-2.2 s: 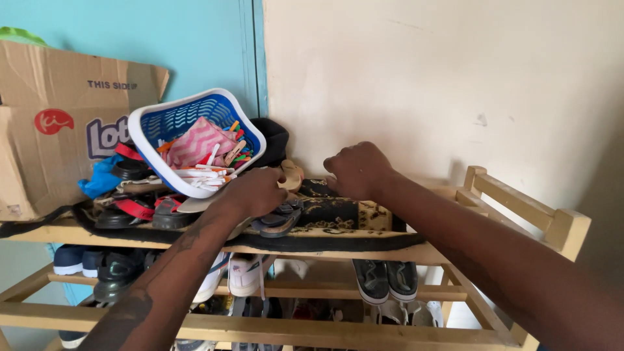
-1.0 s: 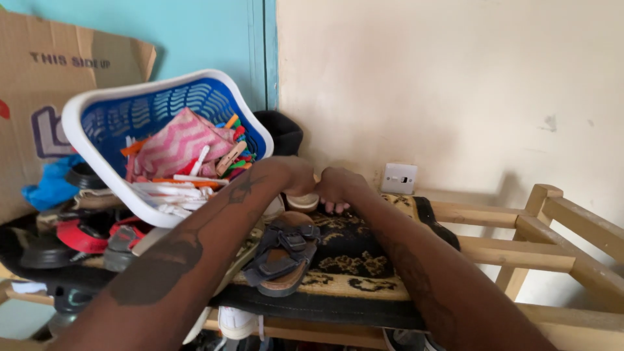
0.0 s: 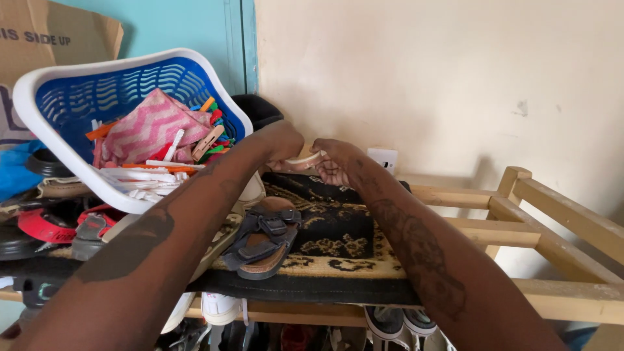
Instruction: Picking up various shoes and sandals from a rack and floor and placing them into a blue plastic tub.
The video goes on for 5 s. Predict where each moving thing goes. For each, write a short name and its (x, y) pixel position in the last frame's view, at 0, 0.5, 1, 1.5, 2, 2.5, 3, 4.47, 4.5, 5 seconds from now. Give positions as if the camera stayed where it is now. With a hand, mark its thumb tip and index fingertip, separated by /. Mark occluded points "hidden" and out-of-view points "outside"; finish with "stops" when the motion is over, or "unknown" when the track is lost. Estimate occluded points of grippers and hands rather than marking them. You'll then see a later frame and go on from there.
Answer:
small beige child's clog: (303, 157) (308, 139) (305, 122) (289, 138) (234, 177) (139, 290) outside outside outside outside
left hand: (278, 159)/(278, 155) (308, 138)/(291, 153) (298, 136)/(300, 142) (279, 159)/(282, 172) (217, 217)/(226, 227) outside outside outside outside outside
right hand: (313, 149)/(315, 162) (319, 141)/(321, 153) (315, 141)/(315, 147) (305, 168)/(309, 159) (254, 228)/(270, 194) outside/(198, 300) outside outside outside outside

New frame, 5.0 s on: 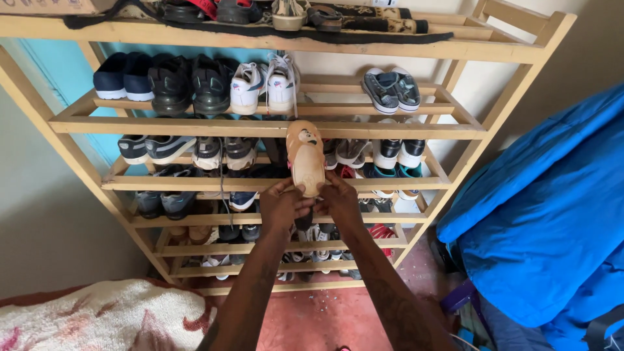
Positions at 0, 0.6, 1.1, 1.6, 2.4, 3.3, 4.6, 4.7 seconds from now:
small beige child's clog: (306, 157) (303, 209) (303, 251) (302, 260) (340, 267) (311, 310) outside outside
left hand: (301, 186)/(299, 181) (299, 237)/(301, 231) (301, 279)/(304, 274) (305, 295)/(308, 287) (350, 300)/(351, 292) (330, 342)/(331, 333) outside outside
right hand: (321, 184)/(318, 173) (315, 237)/(309, 236) (317, 275)/(312, 278) (315, 288)/(311, 284) (356, 292)/(351, 292) (333, 329)/(328, 330) outside outside

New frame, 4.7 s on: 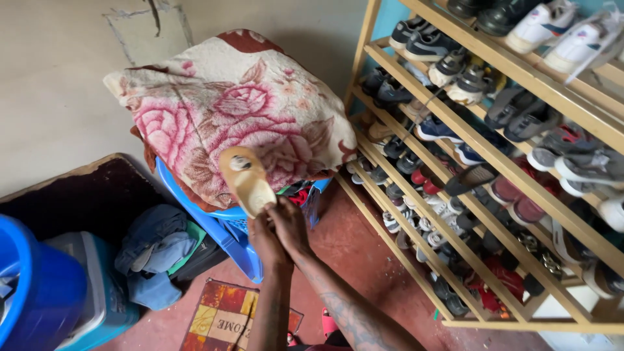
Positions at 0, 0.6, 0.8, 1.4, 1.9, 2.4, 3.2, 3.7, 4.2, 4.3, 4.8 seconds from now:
small beige child's clog: (247, 180) (229, 182) (254, 165) (229, 189) (161, 234) (108, 286) (65, 288) (73, 307) (8, 350) outside outside
left hand: (261, 212)/(265, 203) (247, 211)/(251, 206) (265, 197)/(266, 190) (248, 214)/(252, 207) (183, 257)/(193, 253) (140, 309)/(151, 301) (105, 298)/(111, 289) (118, 309)/(121, 301) (59, 348)/(63, 338) outside outside
right hand: (269, 205)/(266, 206) (255, 203)/(252, 207) (274, 189)/(271, 193) (257, 204)/(253, 211) (192, 246)/(191, 250) (147, 297)/(147, 299) (110, 283)/(110, 291) (116, 294)/(119, 301) (54, 333)/(60, 341) (27, 348)/outside outside

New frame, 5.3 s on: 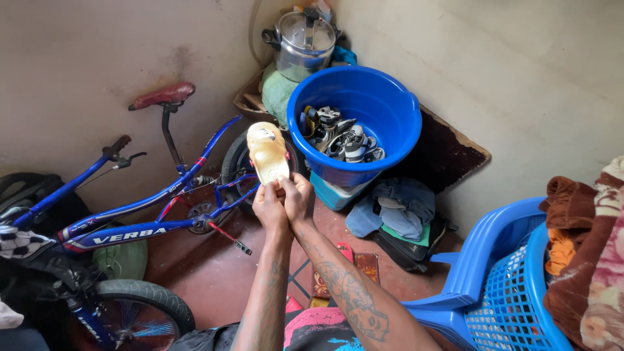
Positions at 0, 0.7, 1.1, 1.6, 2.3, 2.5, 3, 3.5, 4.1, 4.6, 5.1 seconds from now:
small beige child's clog: (267, 153) (267, 129) (266, 116) (258, 109) (244, 60) (244, 54) (241, 58) (253, 59) (294, 87) (314, 110) (330, 94)
left hand: (273, 182)/(279, 181) (269, 139)/(275, 139) (269, 113)/(276, 114) (261, 98)/(267, 99) (236, 44)/(242, 47) (234, 37)/(240, 39) (228, 37)/(236, 39) (244, 28)/(249, 33) (277, 48)/(282, 51) (283, 67)/(285, 74) (265, 63)/(269, 71)
right hand: (282, 177)/(278, 179) (278, 132)/(274, 135) (278, 103)/(275, 109) (268, 85)/(265, 91) (241, 31)/(239, 38) (239, 25)/(237, 32) (234, 27)/(233, 33) (251, 26)/(247, 32) (293, 52)/(287, 59) (312, 80)/(309, 86) (313, 93)/(310, 95)

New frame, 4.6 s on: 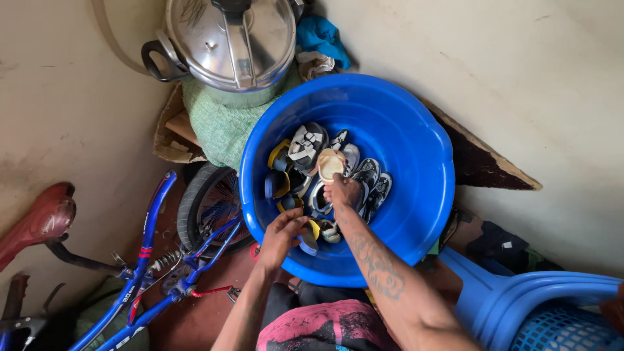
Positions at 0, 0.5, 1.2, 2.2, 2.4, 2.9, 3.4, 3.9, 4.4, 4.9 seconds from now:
small beige child's clog: (331, 165) (344, 134) stops
left hand: (299, 219)/(301, 211) (266, 212)/(272, 209) (271, 217)/(275, 206) (297, 174)/(301, 178) (295, 165)/(304, 169) (326, 190)/(334, 187) (333, 226)/(342, 225) (380, 266)/(387, 269) (393, 309)/(384, 325) (439, 345)/outside
right hand: (335, 174)/(331, 182) (336, 181)/(332, 182) (333, 184)/(330, 186) (356, 156)/(350, 153) (359, 159)/(352, 153) (373, 204)/(364, 196) (403, 248)/(395, 240) (442, 304)/(438, 295) outside/(451, 346) outside

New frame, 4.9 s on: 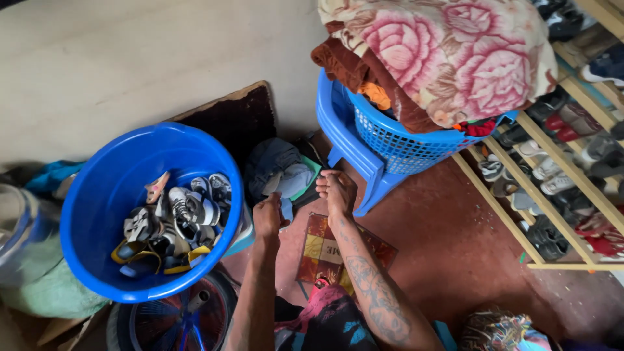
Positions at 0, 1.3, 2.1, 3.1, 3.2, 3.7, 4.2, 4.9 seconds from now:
left hand: (278, 192)/(277, 207) (303, 198)/(294, 208) (352, 234)/(343, 245) (409, 247)/(403, 256) (413, 243)/(406, 252) (443, 204)/(432, 210) (457, 196)/(447, 198) (493, 191)/(484, 195)
right hand: (329, 174)/(323, 174) (362, 230)/(358, 226) (434, 301)/(422, 291) (479, 308)/(464, 301) (483, 307)/(469, 299) (497, 270)/(487, 263) (503, 264)/(493, 254) (548, 260)/(538, 252)

